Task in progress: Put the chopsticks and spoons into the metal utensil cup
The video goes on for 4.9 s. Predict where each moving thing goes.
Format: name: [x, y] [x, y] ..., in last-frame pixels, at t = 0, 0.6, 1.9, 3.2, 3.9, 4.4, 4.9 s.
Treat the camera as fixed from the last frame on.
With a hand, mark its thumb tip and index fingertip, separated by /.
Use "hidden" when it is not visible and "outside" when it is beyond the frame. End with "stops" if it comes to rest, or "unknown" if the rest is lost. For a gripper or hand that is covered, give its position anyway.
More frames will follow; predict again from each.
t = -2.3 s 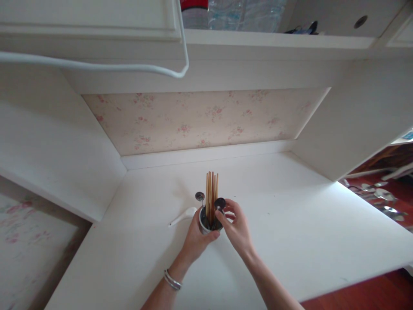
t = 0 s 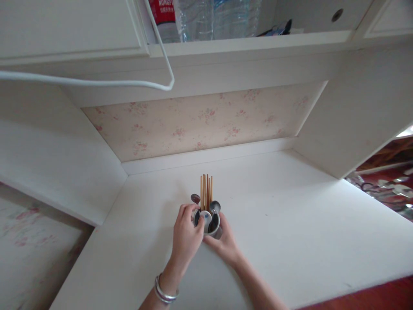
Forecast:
perforated metal utensil cup: [222, 205] [234, 189] [242, 178] stops
bunch of wooden chopsticks: [222, 179] [235, 164] [243, 155] stops
larger metal spoon: [229, 190] [240, 175] [248, 164] stops
long slim metal spoon: [213, 183] [225, 169] [236, 160] stops
white ceramic soup spoon: [205, 220] [231, 183] [241, 172] stops
left hand: [201, 215]/[200, 209] [189, 232]/[189, 233] [185, 234]/[187, 235] [193, 227]/[190, 238] stops

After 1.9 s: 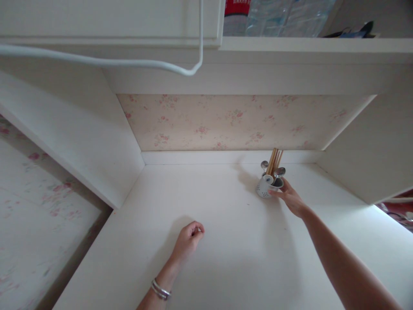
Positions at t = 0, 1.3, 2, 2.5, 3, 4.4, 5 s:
perforated metal utensil cup: [269, 187] [268, 186] [268, 186] [268, 186] [268, 186] [266, 186] [213, 255]
bunch of wooden chopsticks: [274, 163] [274, 161] [274, 161] [274, 161] [274, 161] [272, 160] [180, 224]
larger metal spoon: [279, 173] [280, 172] [280, 172] [280, 172] [280, 172] [277, 171] [195, 219]
long slim metal spoon: [265, 167] [264, 166] [264, 166] [264, 166] [264, 166] [262, 165] [179, 234]
white ceramic soup spoon: [268, 180] [268, 179] [268, 179] [268, 179] [268, 179] [266, 177] [200, 235]
left hand: [203, 233]/[204, 234] [212, 227]/[209, 238] [212, 227]/[206, 237] [211, 227]/[207, 237] [211, 226]/[207, 237] [212, 225]/[204, 234] [175, 207]/[180, 198]
right hand: [268, 190]/[271, 176] [211, 225]/[210, 241] [211, 225]/[211, 241] [211, 225]/[211, 239] [211, 224]/[210, 239] [258, 185]/[268, 177] [214, 266]/[210, 240]

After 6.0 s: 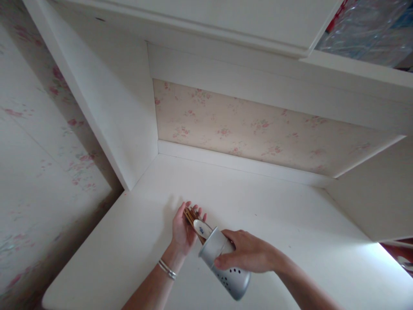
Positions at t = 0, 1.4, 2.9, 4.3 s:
perforated metal utensil cup: [225, 264] [249, 289] [254, 260] [258, 263]
bunch of wooden chopsticks: [193, 220] [207, 240] [184, 171] [188, 171]
white ceramic soup spoon: [203, 230] [189, 221] hidden [193, 184]
left hand: [188, 204]/[191, 204] [189, 204]/[183, 197] [198, 172]/[203, 173] [179, 175]/[177, 175]
right hand: [217, 265]/[219, 252] outside/[232, 279] [255, 273]/[233, 257] [259, 270]/[233, 252]

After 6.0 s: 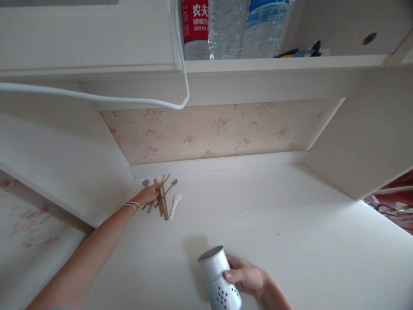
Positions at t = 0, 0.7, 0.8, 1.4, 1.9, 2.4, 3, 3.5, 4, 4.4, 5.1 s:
perforated metal utensil cup: [219, 279] [220, 283] [220, 284] [209, 261] [195, 186] [186, 178] stops
long slim metal spoon: [169, 191] [168, 191] [169, 192] [169, 187] [169, 187] [169, 187] [167, 193] [161, 198] stops
right hand: [230, 281]/[208, 267] [230, 282]/[208, 268] [230, 282]/[208, 268] [215, 265]/[206, 242] [190, 192]/[197, 180] [183, 186]/[192, 170] [205, 232]/[209, 222] [204, 236]/[207, 228] [203, 237]/[204, 235] [204, 243]/[202, 244] [205, 244]/[201, 245]

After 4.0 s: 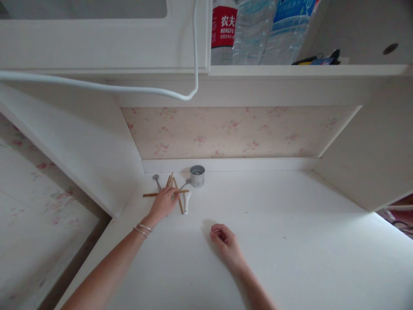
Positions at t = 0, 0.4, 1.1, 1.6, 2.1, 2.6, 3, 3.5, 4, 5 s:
left hand: [178, 195]/[180, 193] [214, 237]/[212, 251] [213, 237]/[213, 252] [213, 237]/[212, 252] [214, 237]/[213, 252] [213, 238]/[211, 253] [214, 238]/[212, 253] [214, 238]/[212, 253] [214, 238]/[211, 252] [192, 210]/[189, 221]
right hand: [210, 232]/[211, 230] [211, 238]/[209, 239] [211, 239]/[208, 240] [212, 240]/[207, 240] [212, 242]/[206, 240] [212, 242]/[206, 240] [212, 242]/[205, 240] [212, 243]/[205, 241] [212, 244]/[205, 241] [207, 237]/[205, 242]

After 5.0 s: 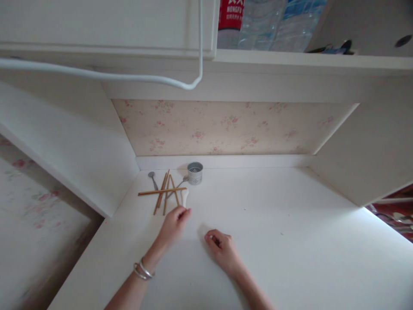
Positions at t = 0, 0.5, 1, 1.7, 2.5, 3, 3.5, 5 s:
perforated metal utensil cup: [195, 173] [195, 173] [195, 173] [195, 173] [195, 173] [195, 173] [195, 173] [202, 223]
bunch of wooden chopsticks: [164, 191] [167, 191] [168, 191] [164, 201] [154, 228] [153, 233] [149, 245] [153, 252]
larger metal spoon: [154, 181] [154, 181] [155, 182] [159, 188] [148, 205] [149, 202] [145, 209] [145, 209]
long slim metal spoon: [176, 188] [176, 188] [179, 185] [180, 185] [165, 228] stops
white ceramic soup spoon: [185, 197] [185, 197] [185, 197] [182, 208] [171, 245] stops
left hand: [191, 209]/[188, 220] [166, 185]/[166, 188] [176, 190]/[172, 182] [182, 193]/[181, 185] [169, 206]/[169, 195] [161, 206]/[165, 204] [160, 224]/[162, 217] [174, 226]/[172, 214]
right hand: [207, 237]/[205, 241] [208, 232]/[206, 237] [208, 231]/[207, 237] [209, 232]/[207, 238] [207, 237]/[205, 241] [206, 236]/[205, 241] [206, 233]/[204, 237] [208, 232]/[206, 229]

